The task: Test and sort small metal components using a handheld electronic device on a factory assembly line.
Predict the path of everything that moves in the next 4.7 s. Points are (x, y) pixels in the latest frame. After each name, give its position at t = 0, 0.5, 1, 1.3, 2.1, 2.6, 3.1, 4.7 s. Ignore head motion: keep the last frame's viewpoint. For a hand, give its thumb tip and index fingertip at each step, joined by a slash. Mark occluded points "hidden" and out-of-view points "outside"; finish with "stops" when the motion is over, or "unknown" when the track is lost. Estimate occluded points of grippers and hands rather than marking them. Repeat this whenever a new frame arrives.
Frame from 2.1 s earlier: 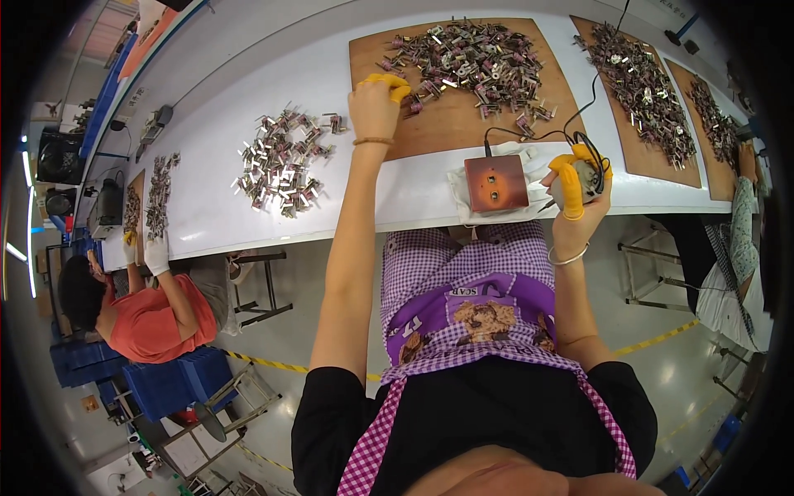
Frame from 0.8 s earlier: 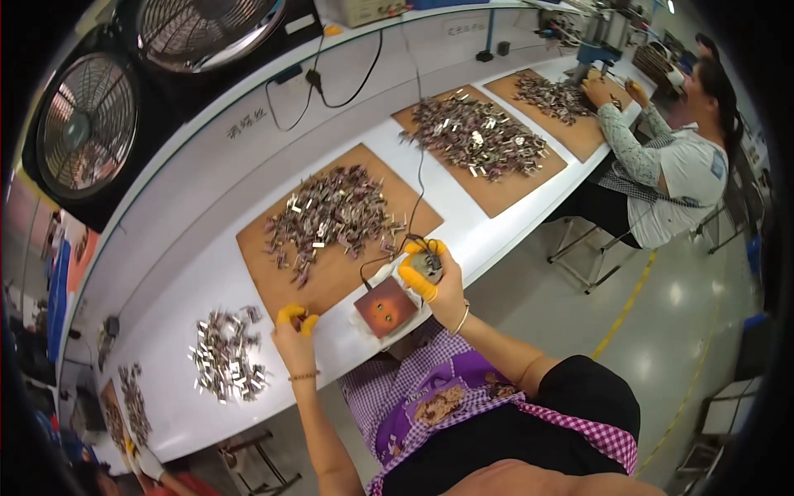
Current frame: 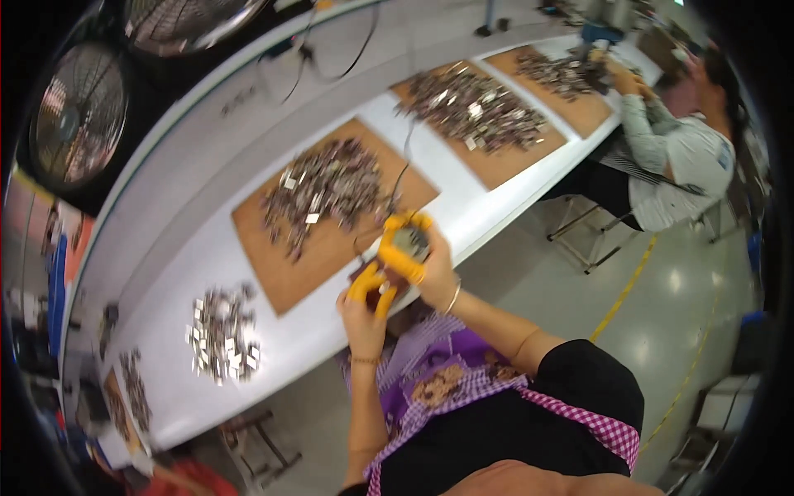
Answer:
grey corded electric screwdriver: (411, 243) (385, 245) (389, 244) (382, 249) (410, 247) (432, 239) (444, 235) (386, 249)
small metal component: (375, 295) (387, 278) (390, 280) (390, 282) (346, 295) hidden hidden hidden
small metal component: (295, 250) (295, 250) (295, 250) (295, 250) (295, 250) (295, 250) (295, 268) (386, 283)
left hand: (393, 294)/(381, 281) (400, 291)/(387, 279) (402, 292)/(386, 277) (402, 292)/(387, 280) (354, 295)/(342, 285) (295, 269)/(274, 263) (293, 261)/(285, 260) (402, 295)/(389, 281)
right hand: (382, 256)/(395, 222) (361, 260)/(365, 225) (365, 258)/(369, 226) (356, 271)/(363, 230) (377, 261)/(390, 220) (413, 243)/(421, 215) (428, 234)/(433, 210) (360, 271)/(367, 229)

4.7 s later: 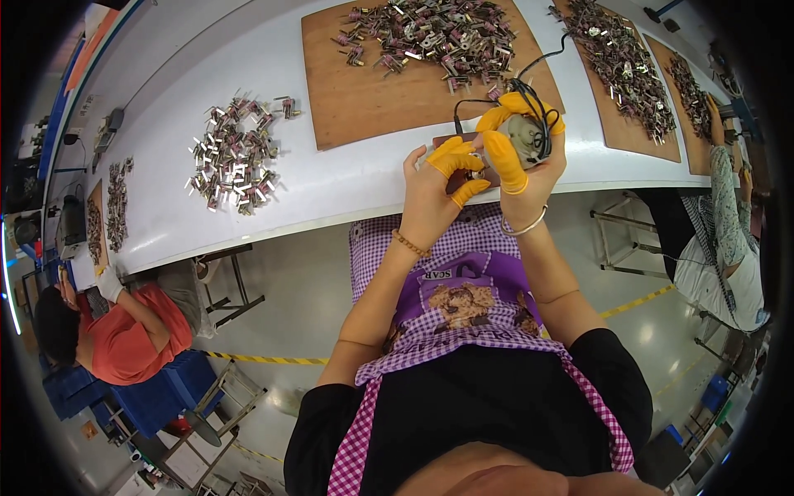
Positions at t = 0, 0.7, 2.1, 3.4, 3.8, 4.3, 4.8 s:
grey corded electric screwdriver: (522, 139) (524, 141) (536, 154) (570, 168) (571, 159) (526, 139) (514, 142)
small metal component: (476, 170) (476, 169) (258, 151) hidden hidden hidden hidden
small metal component: hidden hidden hidden (378, 112) (473, 164) (476, 167) (476, 171)
left hand: (482, 192)/(476, 169) (484, 192)/(475, 169) (278, 150)/(267, 139) (389, 116)/(380, 100) (480, 182)/(468, 162) (484, 188)/(475, 167) (487, 188)/(475, 167)
right hand: (477, 144)/(510, 103) (474, 149)/(515, 108) (503, 149)/(532, 124) (552, 157)/(567, 136) (555, 145)/(570, 122) (496, 134)/(521, 101) (469, 146)/(504, 107)

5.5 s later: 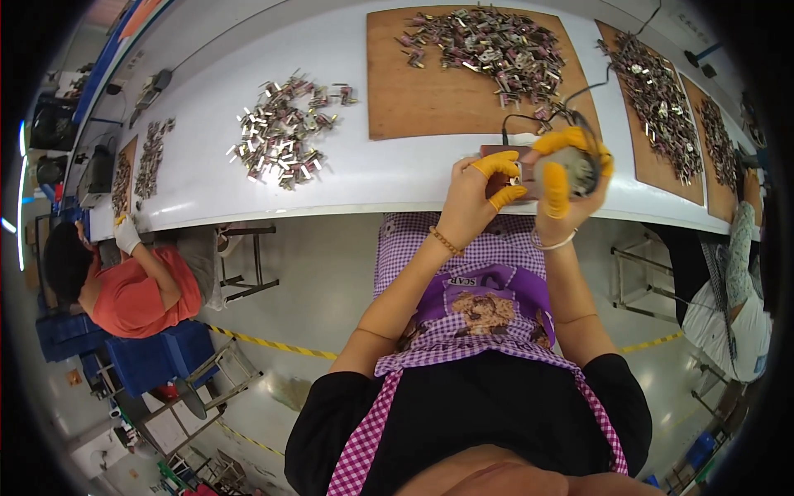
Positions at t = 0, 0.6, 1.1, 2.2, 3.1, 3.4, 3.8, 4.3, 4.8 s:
grey corded electric screwdriver: (569, 171) (592, 179) (603, 187) (601, 176) (592, 191) (603, 204) (596, 205) stops
small heap of metal components: (283, 131) (264, 125) (220, 117) (224, 117) (217, 114) (222, 111) (211, 119) (216, 113) (192, 119)
left hand: (516, 194)/(510, 173) (321, 113)/(320, 99) (245, 130)/(228, 121) (283, 75)/(277, 70) (217, 156)/(197, 164) (217, 135)/(194, 138) (266, 97)/(247, 92) (274, 104)/(255, 94) (165, 259)/(157, 236)
right hand: (533, 162)/(567, 132) (581, 167)/(598, 150) (594, 170)/(608, 154) (580, 167)/(604, 153) (575, 180)/(603, 164) (582, 196)/(608, 178) (578, 201)/(607, 183) (579, 195)/(603, 179) (575, 194)/(600, 179)

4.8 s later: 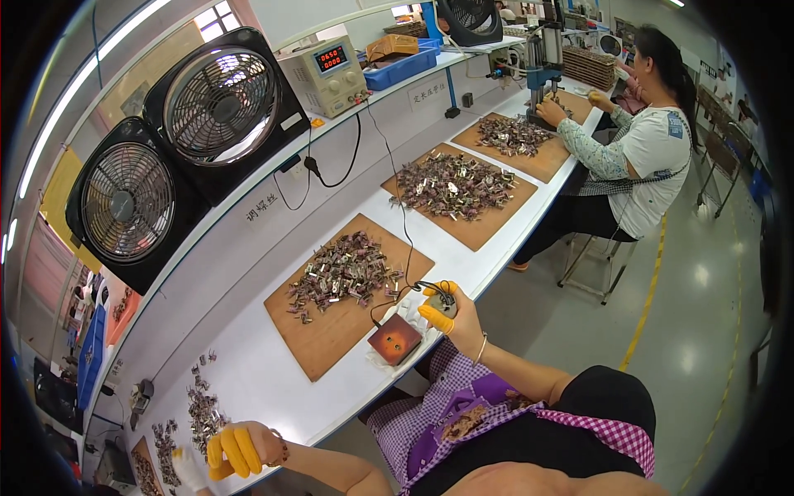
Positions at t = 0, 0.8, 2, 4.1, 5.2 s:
grey corded electric screwdriver: (439, 306) (453, 282) stops
left hand: (219, 455)/(213, 434) (335, 384)/(324, 365) (341, 385)/(330, 372) unknown
right hand: (419, 315)/(429, 291) (433, 289)/(445, 271) (464, 246)/(463, 220) (580, 138)/(579, 133) (567, 117)/(566, 111)

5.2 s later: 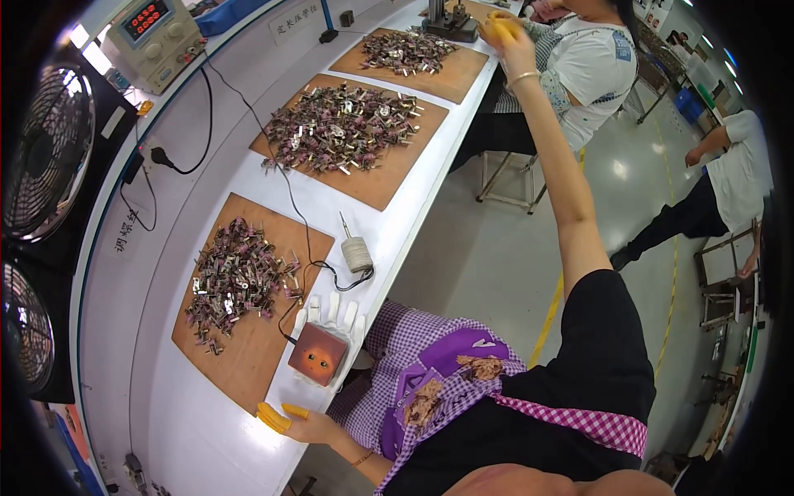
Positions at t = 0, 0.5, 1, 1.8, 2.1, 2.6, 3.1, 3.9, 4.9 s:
large heap of metal components: (236, 277) (236, 277) (236, 277) (236, 277) (236, 277) (243, 261) (240, 289) (245, 309) (241, 298)
right hand: (487, 26)/(486, 18) (383, 103)/(377, 90) (519, 146)/(525, 131) (449, 243)/(450, 235) (429, 183)/(434, 176) (213, 243)/(205, 228) (206, 314)/(198, 290) (196, 312)/(192, 301) (291, 281)/(282, 261)

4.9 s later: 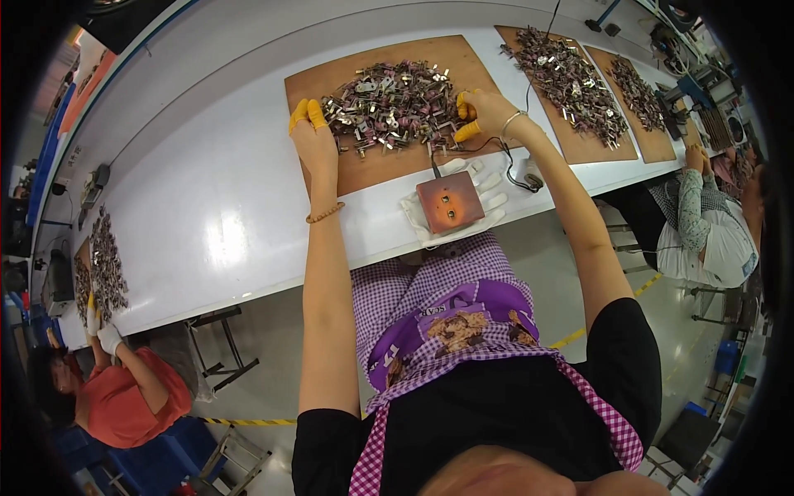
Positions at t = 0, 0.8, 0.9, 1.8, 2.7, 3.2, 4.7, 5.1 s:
grey corded electric screwdriver: (533, 181) (533, 181) (533, 181) (532, 182) (548, 165) (529, 157) (476, 188) (540, 146)
small metal component: hidden hidden hidden hidden (392, 161) (435, 204) hidden (414, 205)
left hand: (316, 105)/(313, 107) (316, 112)/(312, 109) (313, 113)/(310, 111) (392, 155)/(386, 142) (397, 168)/(395, 154) (432, 214)/(423, 196) (462, 222)/(454, 203) (415, 212)/(403, 197)
right hand: (459, 135)/(467, 116) (476, 116)/(476, 104) (478, 115)/(478, 102) (528, 193)/(524, 167) (535, 160)/(529, 139) (514, 157)/(510, 138) (449, 203)/(463, 169) (531, 147)/(531, 122)

